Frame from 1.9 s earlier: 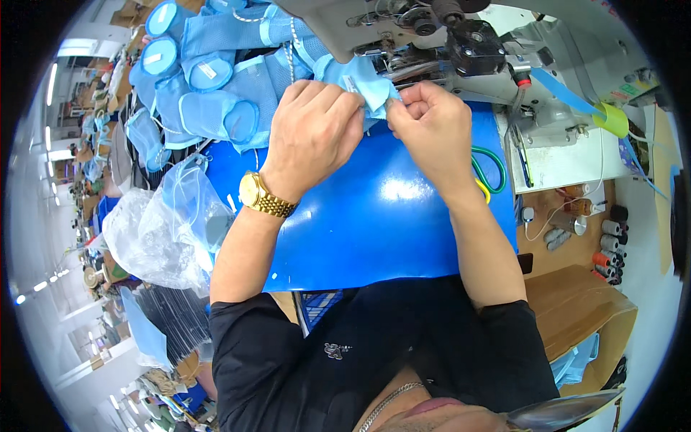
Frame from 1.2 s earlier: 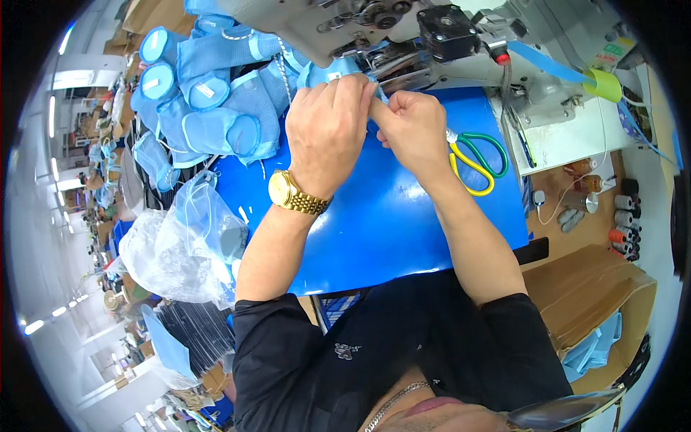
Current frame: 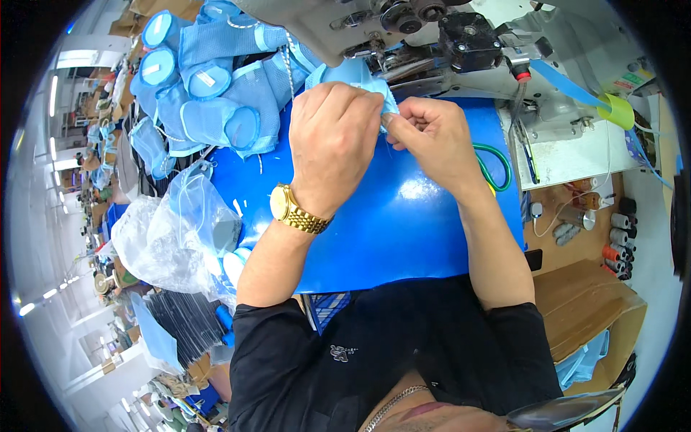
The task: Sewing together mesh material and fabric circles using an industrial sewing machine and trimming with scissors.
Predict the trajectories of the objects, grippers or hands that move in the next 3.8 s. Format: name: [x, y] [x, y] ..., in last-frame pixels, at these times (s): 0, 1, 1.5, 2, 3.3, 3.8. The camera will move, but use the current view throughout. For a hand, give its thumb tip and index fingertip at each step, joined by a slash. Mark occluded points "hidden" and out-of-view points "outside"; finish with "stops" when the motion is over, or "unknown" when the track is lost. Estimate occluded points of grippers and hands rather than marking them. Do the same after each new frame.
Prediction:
light blue mesh bag with round fabric base: [351, 84] [349, 81] [337, 74] [342, 95] [344, 94] [351, 98]
left hand: [374, 110]/[377, 101] [371, 102]/[372, 96] [380, 100]/[379, 90] [359, 129]/[363, 120] [368, 123]/[380, 104] [368, 113]/[375, 97]
right hand: [387, 118]/[394, 129] [389, 108]/[396, 117] [386, 103]/[391, 107] [383, 102]/[379, 108] [393, 95]/[381, 96] [399, 122]/[388, 97]

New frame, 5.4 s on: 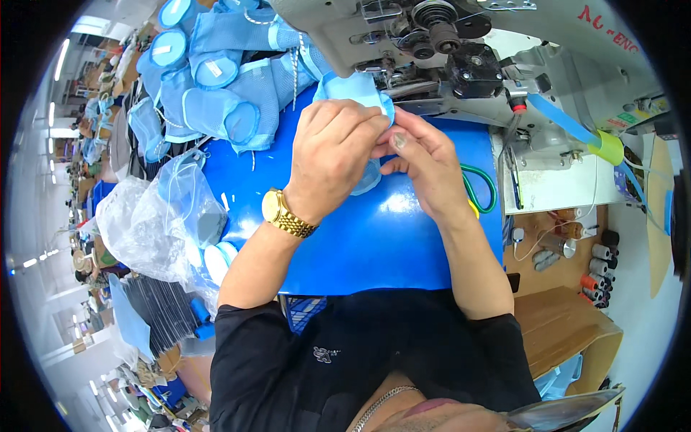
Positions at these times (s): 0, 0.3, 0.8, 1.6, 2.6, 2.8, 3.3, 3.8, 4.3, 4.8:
light blue mesh bag with round fabric base: [356, 108] [353, 107] [350, 102] [348, 101] [339, 109] [339, 110] [353, 121] [348, 123] [342, 125] [367, 169]
left hand: [373, 137]/[379, 121] [377, 132]/[384, 114] [379, 124]/[384, 107] [376, 112]/[381, 103] [385, 121]/[391, 100] [390, 123]/[399, 106] [385, 116]/[394, 107] [389, 116]/[392, 105] [379, 122]/[385, 107] [363, 122]/[376, 102]
right hand: [392, 137]/[380, 111] [395, 132]/[379, 109] [396, 134]/[381, 109] [394, 157]/[383, 129] unknown

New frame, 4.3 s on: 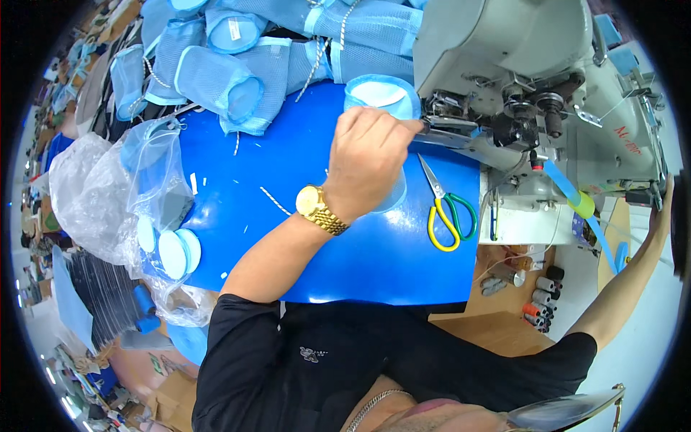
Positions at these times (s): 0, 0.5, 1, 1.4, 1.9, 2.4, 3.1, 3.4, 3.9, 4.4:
light blue mesh bag with round fabric base: [382, 135] [382, 183] [353, 223] [321, 259] [314, 255] [240, 96] [183, 44] [180, 56] [154, 46] [173, 58]
left hand: [402, 140]/[415, 129] [376, 133]/[396, 118] [351, 175]/[360, 170] [322, 215]/[324, 208] [284, 255]/[309, 239] [207, 105]/[210, 95] [219, 40]/[191, 44] [197, 50]/[174, 63] [129, 27]/[119, 31] [397, 100]/[392, 83]
right hand: [668, 180]/[658, 173] [665, 177]/[655, 167] [653, 203]/[648, 193] [366, 254]/[366, 236] [345, 276]/[361, 277] [376, 257]/[374, 252] [386, 252]/[385, 246] [388, 250]/[387, 245] [377, 254]/[377, 248] [393, 250]/[394, 241]

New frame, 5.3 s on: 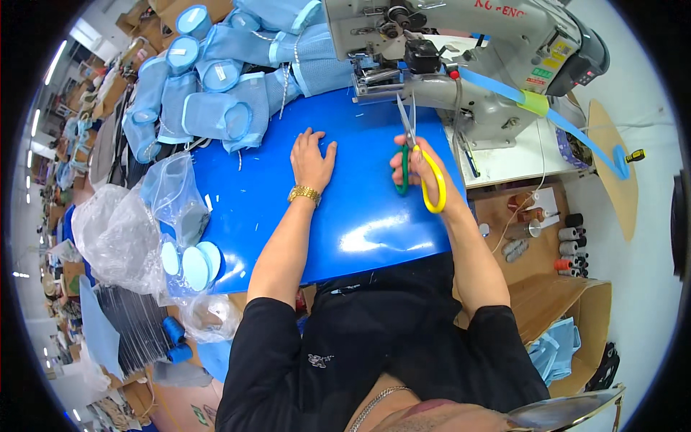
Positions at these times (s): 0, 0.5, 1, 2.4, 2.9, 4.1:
scissors with yellow and green handles: [415, 153] [407, 134] [412, 136] [412, 160] stops
left hand: [333, 146]/[321, 134] [334, 144]/[323, 134] [344, 142]/[331, 132] [333, 134]/[328, 128] [364, 89]/[355, 88] [365, 95]/[360, 92]
right hand: [412, 151]/[397, 143] [407, 126]/[389, 122] [414, 120]/[393, 122] [356, 288]/[358, 280] [468, 86]/[477, 66] [468, 85]/[474, 80]

